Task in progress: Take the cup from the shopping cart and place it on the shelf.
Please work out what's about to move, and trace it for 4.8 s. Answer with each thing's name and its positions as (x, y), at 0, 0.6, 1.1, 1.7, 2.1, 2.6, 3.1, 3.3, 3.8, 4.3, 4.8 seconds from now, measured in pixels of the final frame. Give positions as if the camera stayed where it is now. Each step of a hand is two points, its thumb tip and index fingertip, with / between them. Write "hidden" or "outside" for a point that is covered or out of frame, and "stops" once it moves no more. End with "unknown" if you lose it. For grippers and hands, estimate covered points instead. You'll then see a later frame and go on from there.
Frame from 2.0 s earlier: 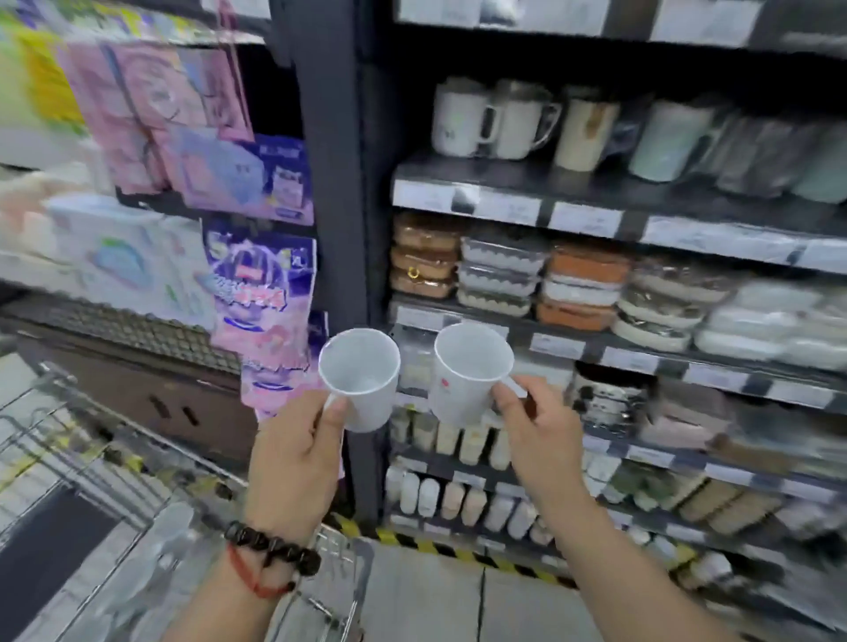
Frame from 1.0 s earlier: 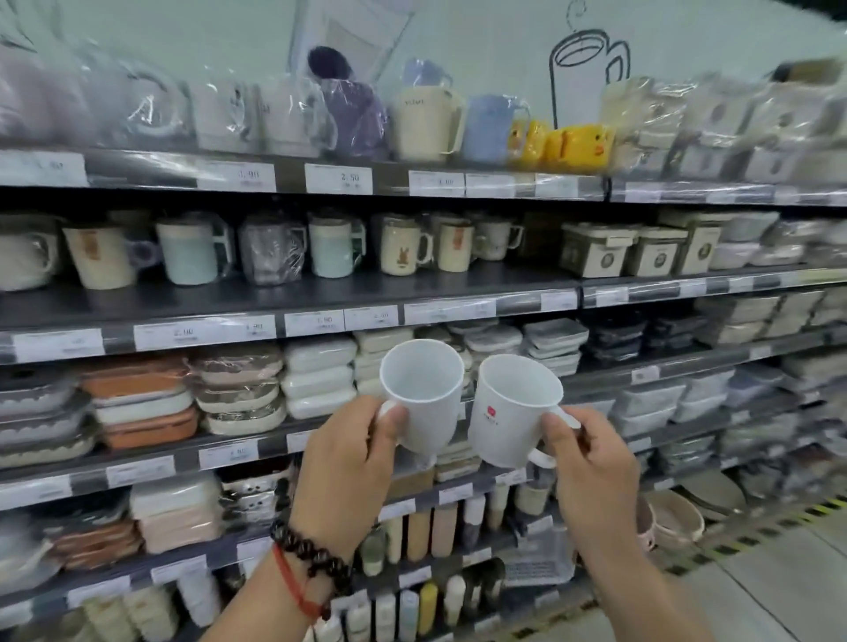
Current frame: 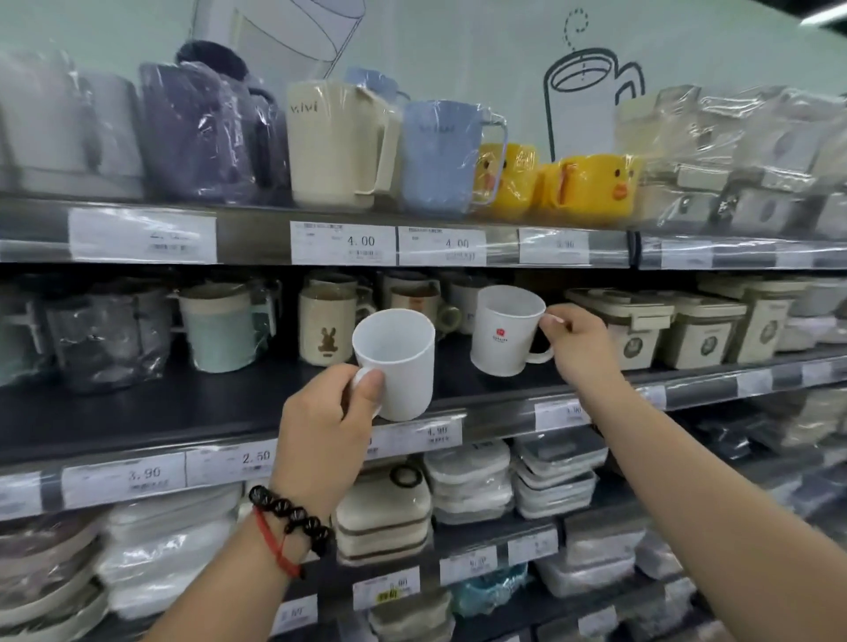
white cup with red logo: (506, 330) (486, 323) (497, 319) (498, 309) (498, 309) (498, 309) (498, 309) (498, 309) (498, 309) hidden hidden
white cup with red logo: (394, 363) (428, 339) (457, 339) (463, 336) (483, 348) (520, 346) (510, 340) (512, 340) (524, 337) hidden hidden
left hand: (371, 370)/(371, 396) (407, 345)/(405, 366) (441, 347)/(431, 372) (500, 389)/(491, 372) (460, 402)/(444, 377) (457, 403)/(444, 381) (454, 404)/(443, 390) (454, 405)/(443, 390) (446, 402)/(418, 388) outside unknown
right hand: (547, 313)/(535, 315) (515, 304)/(503, 306) (520, 308)/(516, 301) (473, 344)/(474, 354) (515, 326)/(502, 327) (549, 326)/(537, 337) (543, 330)/(536, 336) (537, 330)/(531, 325) (465, 399)/(452, 387) outside unknown

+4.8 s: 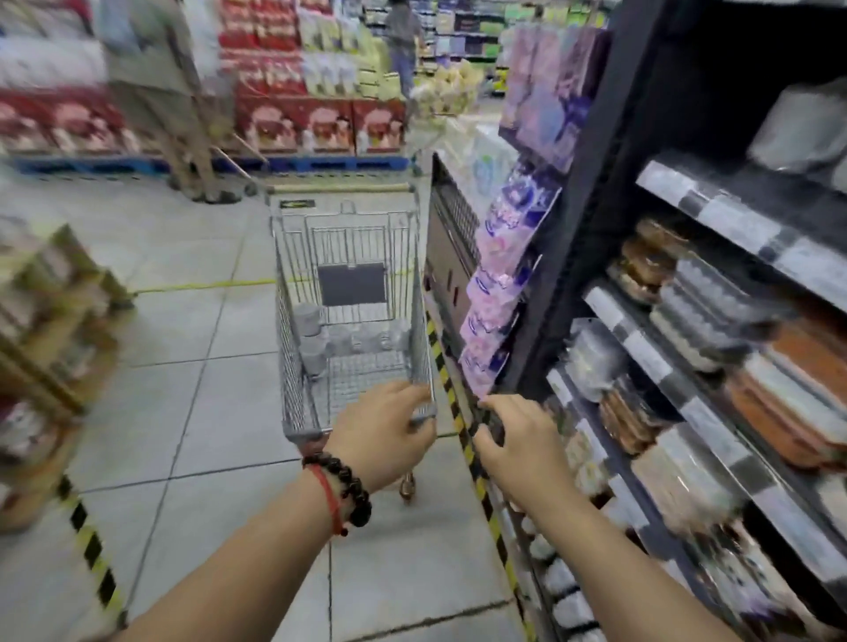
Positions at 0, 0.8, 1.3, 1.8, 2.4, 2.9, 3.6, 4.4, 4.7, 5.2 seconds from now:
white cup with red logo: (367, 339) (367, 339) (367, 339) (370, 332) (363, 346) (361, 344) (370, 232) (640, 99) (748, 99) (764, 130)
white cup with red logo: (396, 336) (396, 336) (396, 336) (396, 336) (396, 336) (400, 333) (412, 242) (750, 142) outside outside
left hand: (433, 414)/(430, 399) (336, 305)/(331, 302) (336, 309)/(330, 310) (350, 337)/(349, 339) (363, 356)/(359, 360) (361, 349)/(362, 357) (358, 232)/(359, 239) (609, 80)/(609, 94) (709, 72)/(716, 88) (741, 94)/(743, 105)
right hand: (484, 429)/(481, 407) (371, 311)/(369, 304) (367, 310)/(370, 302) (375, 332)/(377, 324) (372, 351)/(377, 349) (397, 339)/(399, 345) (425, 242)/(423, 240) (843, 129)/(809, 127) outside outside

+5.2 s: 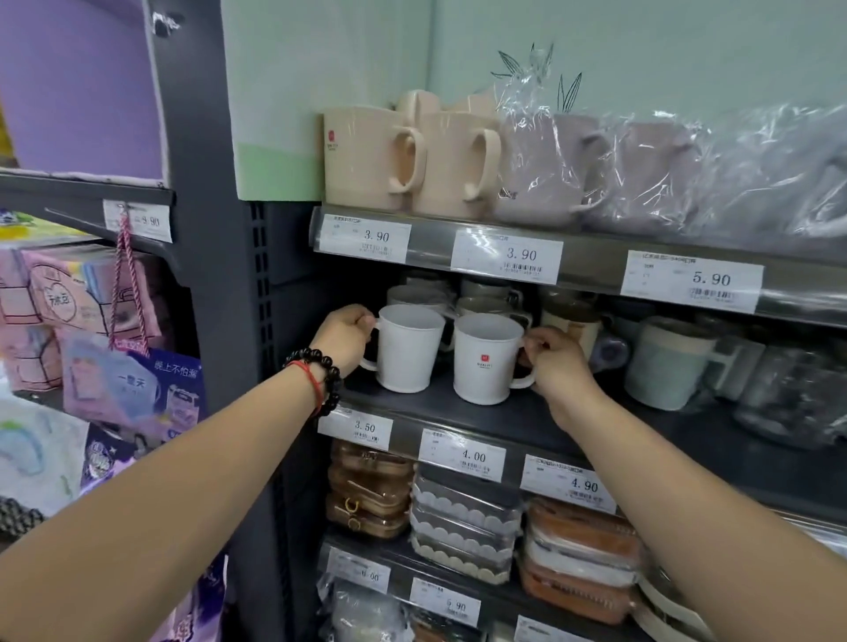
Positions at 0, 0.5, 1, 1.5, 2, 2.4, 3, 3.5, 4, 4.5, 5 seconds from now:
white cup with red logo: (409, 347) (410, 349) (410, 350) (380, 346) (393, 342) (393, 339) (389, 346) stops
left hand: (366, 317)/(376, 328) (368, 315)/(379, 324) (364, 343)/(348, 314) (375, 341)/(356, 343) (400, 357)/(368, 306) (408, 359)/(370, 316) (320, 502)/(307, 453) outside outside outside outside
right hand: (532, 342)/(516, 339) (527, 340)/(516, 337) (521, 346)/(527, 328) (513, 351)/(522, 332) (521, 353)/(524, 330) (521, 356)/(522, 331) (373, 483)/(361, 458) outside outside outside outside

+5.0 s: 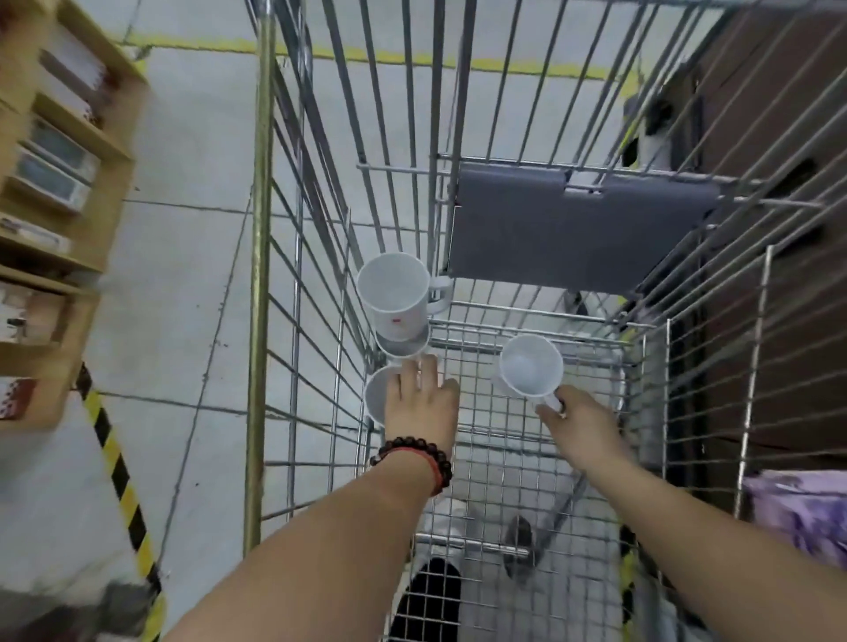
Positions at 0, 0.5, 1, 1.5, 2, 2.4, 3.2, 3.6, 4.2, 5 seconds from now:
white cup with red logo: (383, 394) (434, 384) (538, 449) hidden hidden hidden hidden hidden hidden hidden
white cup with red logo: (529, 368) (538, 412) (718, 521) hidden hidden hidden hidden hidden hidden hidden
left hand: (431, 412)/(442, 384) (454, 422)/(423, 429) (540, 504)/(536, 518) unknown
right hand: (541, 403)/(547, 395) (534, 451)/(533, 460) (724, 588)/(707, 596) unknown

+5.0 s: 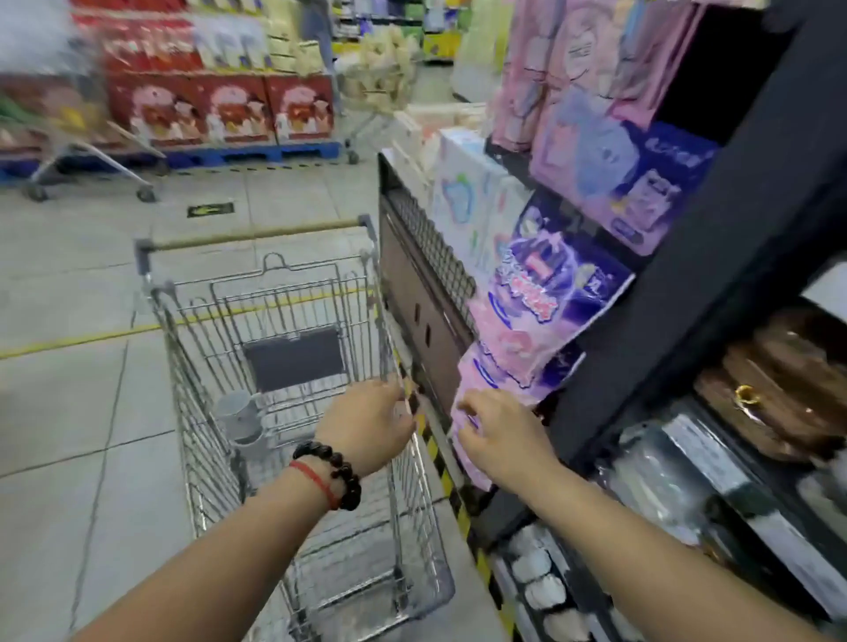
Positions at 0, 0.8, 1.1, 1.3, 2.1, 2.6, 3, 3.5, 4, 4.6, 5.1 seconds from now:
white cup with red logo: (238, 416) (238, 416) (238, 416) (237, 414) (315, 418) (344, 391) (545, 324) hidden hidden hidden hidden
white cup with red logo: (251, 447) (251, 447) (251, 447) (251, 447) (251, 438) (283, 428) (468, 323) hidden hidden hidden hidden
left hand: (412, 410)/(405, 402) (261, 436)/(258, 432) (270, 456)/(260, 449) (277, 456)/(269, 451) (277, 429)/(277, 440) (303, 428)/(309, 437) (481, 365)/(485, 367) unknown
right hand: (467, 421)/(461, 407) (276, 399)/(274, 389) (258, 402)/(254, 391) (256, 401)/(256, 397) (323, 424)/(328, 423) (352, 395)/(356, 401) (563, 346)/(566, 355) unknown

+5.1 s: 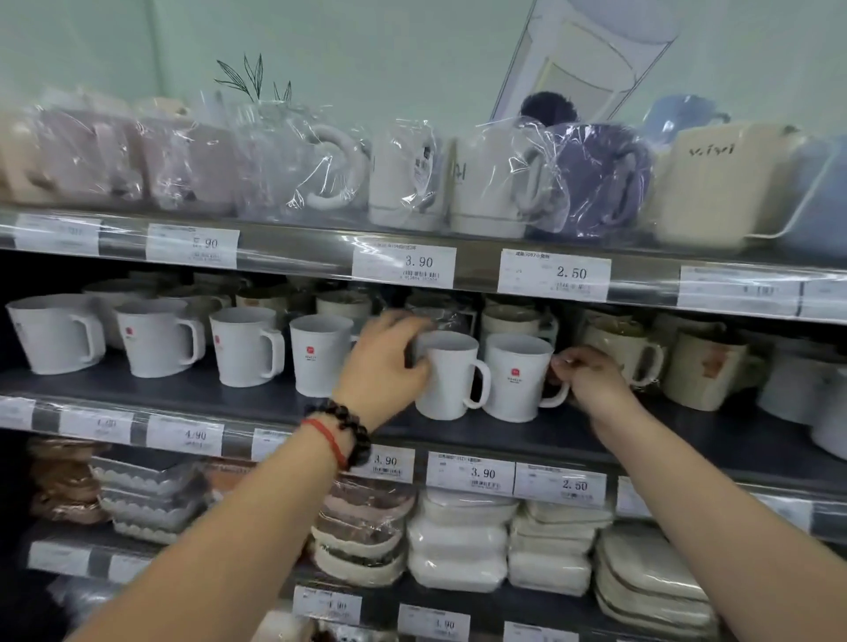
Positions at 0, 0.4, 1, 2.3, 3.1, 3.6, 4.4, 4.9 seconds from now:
white cup with red logo: (834, 413) (834, 413) (834, 413) (834, 413) (834, 413) (834, 413) outside (698, 400)
white cup with red logo: (446, 375) (435, 365) (440, 373) (424, 368) stops
cream mug with bunny picture: (617, 349) (617, 349) (617, 349) (617, 349) (627, 348) (663, 356) (684, 351) (684, 351)
left hand: (422, 357)/(432, 328) (433, 361)/(427, 343) (448, 362)/(445, 330) (551, 388)/(538, 337) (634, 358)/(620, 341) (667, 356)/(649, 335) (804, 419)/(777, 361) (732, 380)/(728, 365)
right hand: (553, 362)/(551, 366) (552, 358)/(551, 362) (553, 359)/(550, 361) (614, 384)/(632, 367) (633, 366)/(633, 332) (695, 365)/(727, 329) outside (704, 414)/(715, 369)

